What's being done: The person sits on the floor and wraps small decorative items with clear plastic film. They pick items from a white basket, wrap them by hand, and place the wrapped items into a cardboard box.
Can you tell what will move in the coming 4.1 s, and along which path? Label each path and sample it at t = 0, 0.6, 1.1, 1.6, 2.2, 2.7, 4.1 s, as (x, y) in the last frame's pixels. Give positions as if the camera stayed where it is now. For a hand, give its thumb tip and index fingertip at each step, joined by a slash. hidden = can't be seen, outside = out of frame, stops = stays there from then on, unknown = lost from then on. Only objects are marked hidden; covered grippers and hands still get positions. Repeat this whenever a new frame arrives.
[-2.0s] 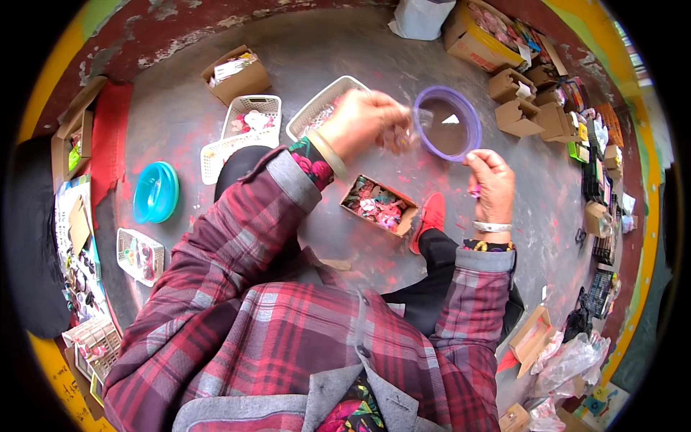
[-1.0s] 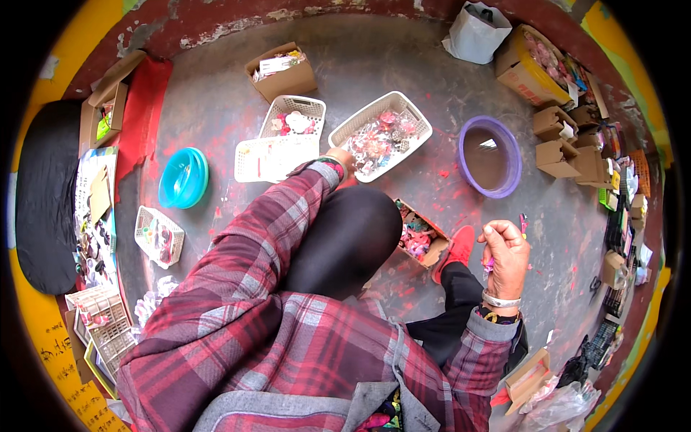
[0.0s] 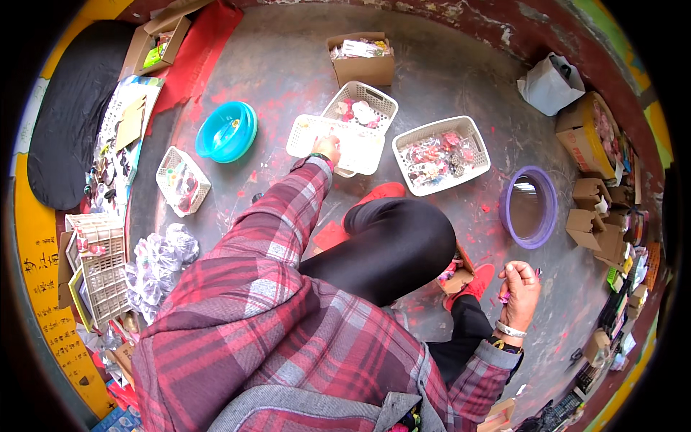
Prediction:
bright pink flower hair clip: (504, 296) (498, 292) (495, 295) (494, 299) (487, 290) (486, 291) (480, 286)
left hand: (336, 150)/(336, 143) (337, 150)/(334, 140) (364, 131)/(363, 132) (350, 130)/(350, 125) (327, 133)/(329, 130) (337, 131)/(336, 127) (335, 135)/(334, 133)
right hand: (511, 265)/(508, 267) (504, 260)/(502, 262) (499, 263)/(497, 265) (499, 266)/(496, 269) (489, 256)/(486, 259) (486, 257)/(483, 261) (479, 257)/(475, 260)

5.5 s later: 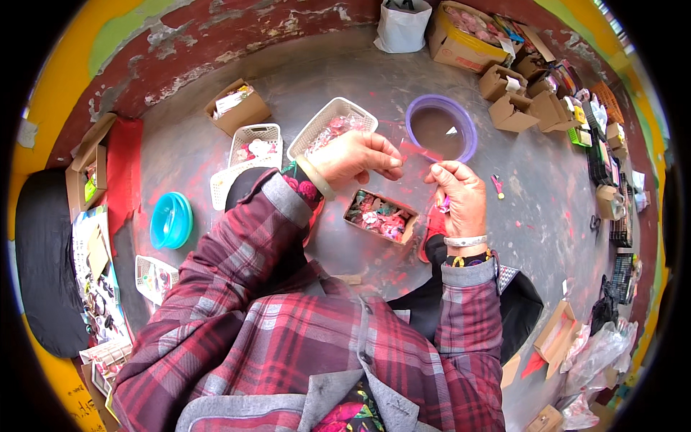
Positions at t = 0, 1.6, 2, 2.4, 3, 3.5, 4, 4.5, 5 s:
bright pink flower hair clip: (444, 204) (430, 200) (428, 210) (425, 211) (426, 184) (427, 162) (423, 158) (407, 165) (409, 170)
clear plastic bag with red strip: (419, 162) (408, 165) (403, 185) (399, 190) (400, 191) (399, 167) (404, 168) (405, 176) (407, 183)
left hand: (397, 162)/(399, 164) (392, 158)/(396, 160) (391, 173)/(400, 174) (392, 175)/(401, 176) (394, 181)/(393, 182) (389, 162)/(387, 169) (392, 165)/(390, 169) (396, 166)/(395, 168) (403, 171)/(403, 176)
right hand: (436, 169)/(434, 168) (420, 167)/(412, 172) (415, 183)/(408, 179) (406, 186)/(409, 185) (401, 187)/(408, 186) (441, 160)/(431, 154) (432, 168)/(434, 156) (423, 174)/(422, 168) (416, 182)/(413, 175)

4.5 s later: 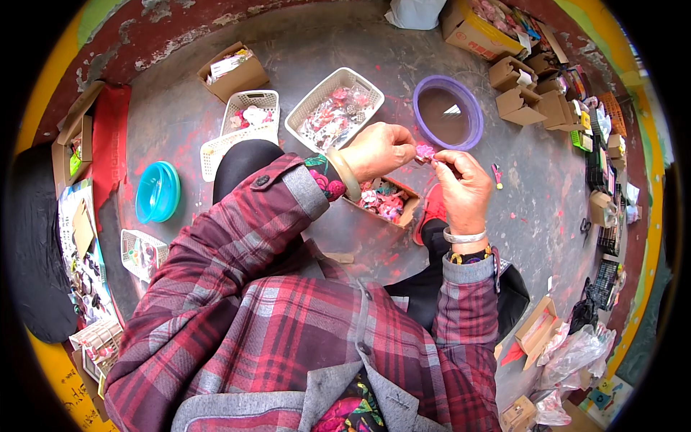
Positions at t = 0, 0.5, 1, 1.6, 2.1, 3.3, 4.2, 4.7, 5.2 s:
bright pink flower hair clip: (424, 152) (425, 158) (426, 163) (428, 158) (423, 169) (408, 171) (396, 148) (394, 146) (391, 141)
clear plastic bag with red strip: (418, 162) (421, 170) (423, 169) (426, 166) (425, 170) (419, 164) (410, 140) (411, 132) (405, 123)
left hand: (410, 151)/(408, 152) (419, 158)/(416, 162) (426, 154)/(425, 157) (427, 168)/(433, 153) (431, 164)/(432, 161) (425, 144)/(428, 151) (411, 116)/(418, 125) (410, 127)/(413, 124) (403, 112)/(409, 116)
right hand: (439, 164)/(440, 157) (431, 171)/(428, 164) (437, 169)/(437, 163) (444, 164)/(446, 160) (442, 170)/(443, 165) (442, 178)/(434, 149) (458, 170)/(449, 160) (423, 188)/(414, 184) (367, 201)/(366, 194)

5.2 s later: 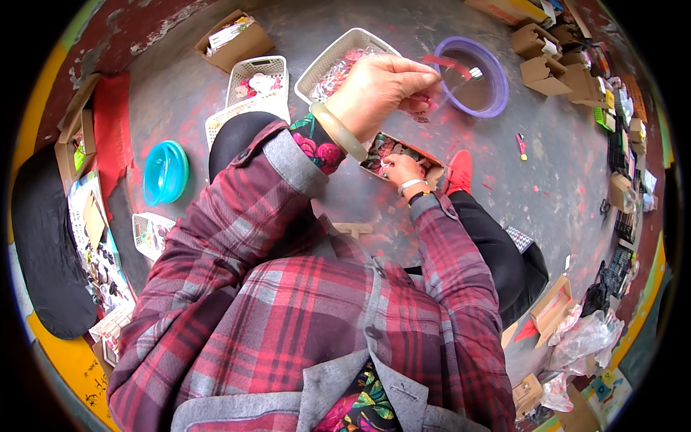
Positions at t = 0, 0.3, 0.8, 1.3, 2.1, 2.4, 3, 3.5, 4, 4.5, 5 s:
right hand: (387, 170)/(386, 162) (380, 165)/(378, 154) (391, 158)/(389, 160) (414, 169)/(411, 170) (411, 178)/(413, 180) (411, 171)/(411, 173) (413, 189)/(412, 184) (415, 163)/(415, 162) (429, 152)/(425, 144) (487, 168)/(489, 162) (420, 171)/(419, 168)

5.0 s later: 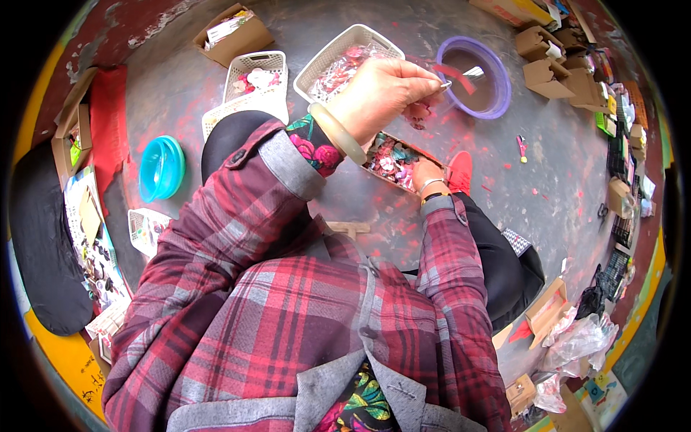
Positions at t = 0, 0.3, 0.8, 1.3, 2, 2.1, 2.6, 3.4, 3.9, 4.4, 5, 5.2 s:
bright pink flower hair clip: (418, 112) (418, 113) (420, 113) (427, 118) (419, 116) (421, 119) (423, 128) (422, 122) (422, 120) (422, 119) (437, 140) (438, 139)
clear plastic bag with red strip: (436, 95) (437, 97) (440, 96) (446, 103) (437, 101) (439, 104) (435, 102) (435, 98) (436, 97) (438, 97) (448, 121) (449, 125)
pale pink hair clip: hidden hidden hidden hidden hidden hidden hidden hidden (410, 163) (424, 157) (483, 116) (485, 123)
left hand: (436, 84)/(442, 89) (437, 86)/(443, 91) (437, 81)/(443, 89) (444, 88)/(446, 94) (438, 87)/(441, 93) (440, 89)/(443, 96) (427, 79)/(436, 89) (429, 73)/(438, 83) (430, 74)/(440, 84) (429, 74)/(440, 84) (452, 99)/(457, 116) (461, 105)/(462, 119)
right hand: (420, 171)/(419, 169) (419, 169)/(420, 169) (434, 175)/(433, 172) (408, 181)/(409, 174) (405, 168)/(405, 167) (403, 173)/(403, 170) (401, 172)/(402, 171) (412, 164)/(414, 163) (424, 154)/(417, 151) (438, 149)/(434, 147) (513, 123)/(512, 114) (509, 125)/(508, 118)

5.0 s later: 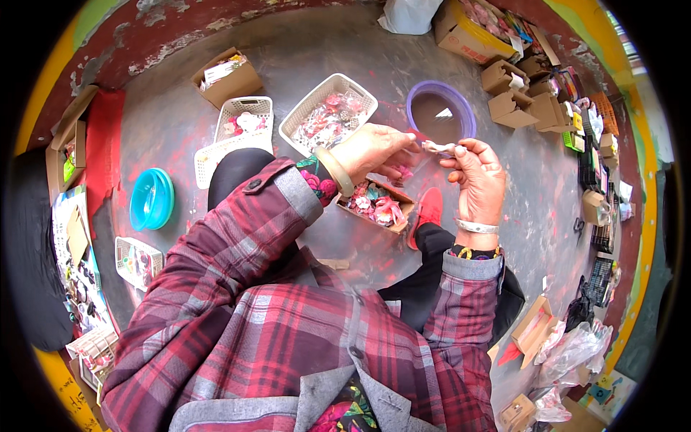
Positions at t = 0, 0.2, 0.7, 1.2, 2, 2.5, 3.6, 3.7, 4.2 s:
bright pink flower hair clip: (402, 171) (403, 170) (405, 184) (408, 187) (402, 187) (402, 185) (414, 181) stops
clear plastic bag with red strip: (410, 154) (411, 158) (415, 169) (414, 172) (411, 172) (416, 169) stops
pale pink hair clip: (438, 147) (441, 153) (428, 162) (420, 163) (412, 166) (411, 164) (420, 161) stops
left hand: (412, 135)/(418, 150) (419, 140)/(422, 152) (421, 146)/(423, 164) (423, 147)/(423, 168) (420, 145)/(421, 164) (420, 141)/(426, 157) (418, 146)/(423, 154) stops
right hand: (463, 149)/(463, 142) (461, 151)/(461, 146) (438, 160)/(441, 151) (429, 163)/(430, 155) (424, 160)/(423, 158) (442, 153)/(448, 144) (436, 162)/(434, 161) (439, 161)/(434, 162) (428, 164)/(426, 167)

